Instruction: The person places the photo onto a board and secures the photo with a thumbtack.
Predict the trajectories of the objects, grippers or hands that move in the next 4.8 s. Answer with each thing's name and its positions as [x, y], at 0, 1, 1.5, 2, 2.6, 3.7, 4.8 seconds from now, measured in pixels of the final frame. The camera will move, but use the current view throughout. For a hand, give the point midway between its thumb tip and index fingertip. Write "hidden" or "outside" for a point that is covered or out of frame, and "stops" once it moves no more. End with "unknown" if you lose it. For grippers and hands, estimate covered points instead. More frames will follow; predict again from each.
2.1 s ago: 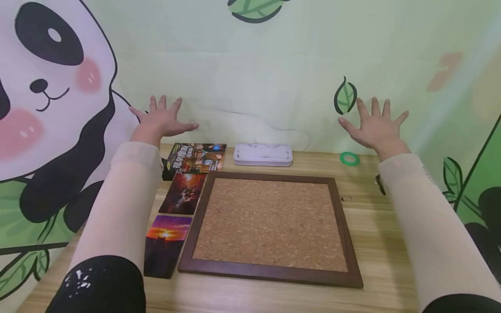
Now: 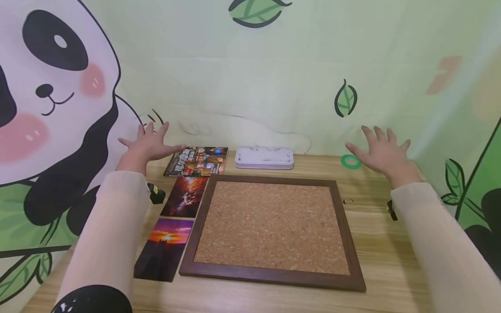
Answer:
red autumn forest photo: [185, 197] [185, 197] [185, 197] [188, 197] [184, 196] [182, 196] [193, 170]
small metal thumbtack: [350, 202] [350, 202] [350, 202] [350, 202] [351, 200] [352, 197] [351, 187]
left hand: [179, 136] [187, 172] [189, 180] [185, 179] [184, 180] [183, 180] [187, 151]
right hand: [345, 137] [342, 183] [342, 194] [340, 198] [340, 196] [341, 195] [341, 185]

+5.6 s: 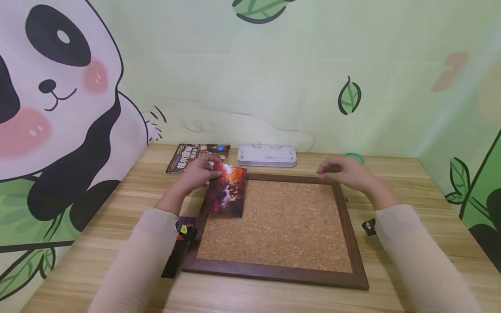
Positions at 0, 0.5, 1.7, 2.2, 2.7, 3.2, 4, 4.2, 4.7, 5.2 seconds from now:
red autumn forest photo: [228, 190] [233, 204] [235, 210] [235, 210] [234, 211] [235, 210] [235, 210] [235, 212] [235, 216] [238, 214]
small metal thumbtack: [319, 176] [278, 180] [238, 186] [237, 186] [237, 187] [237, 187] [238, 187] [239, 188] stops
left hand: [221, 167] [226, 181] [229, 186] stops
right hand: [310, 174] [274, 177] [237, 182] [236, 184] [236, 185] [236, 183] [235, 185] stops

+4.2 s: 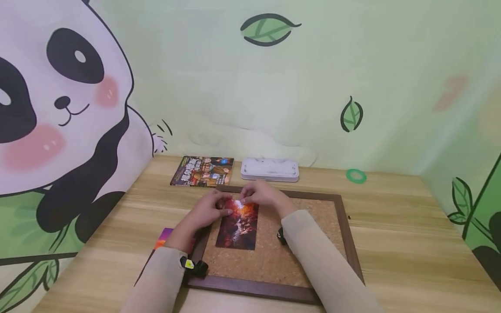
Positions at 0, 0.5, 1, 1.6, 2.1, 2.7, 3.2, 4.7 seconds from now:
purple sunset photo: [164, 238] [164, 238] [164, 238] [164, 238] [164, 238] [164, 238] [164, 238] [171, 252]
left hand: [231, 200] [229, 202] [232, 201] [233, 201] [232, 201] [233, 201] [228, 192] [172, 224]
right hand: [240, 197] [238, 199] [241, 199] [241, 198] [240, 199] [241, 199] [242, 187] [343, 210]

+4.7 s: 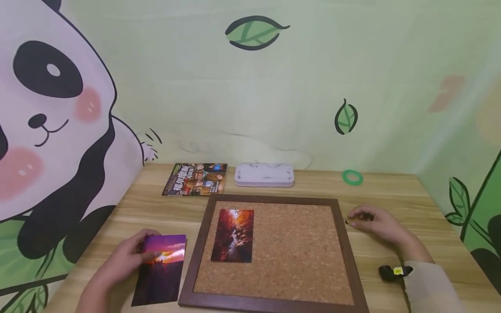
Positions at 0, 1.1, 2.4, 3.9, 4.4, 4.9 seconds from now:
purple sunset photo: [160, 269] [256, 218] [275, 236] stops
small metal thumbtack: [347, 223] [346, 224] [348, 212] [274, 213] stops
left hand: [164, 236] [239, 191] [262, 209] stops
right hand: [339, 215] [335, 215] [340, 208] [270, 210] stops

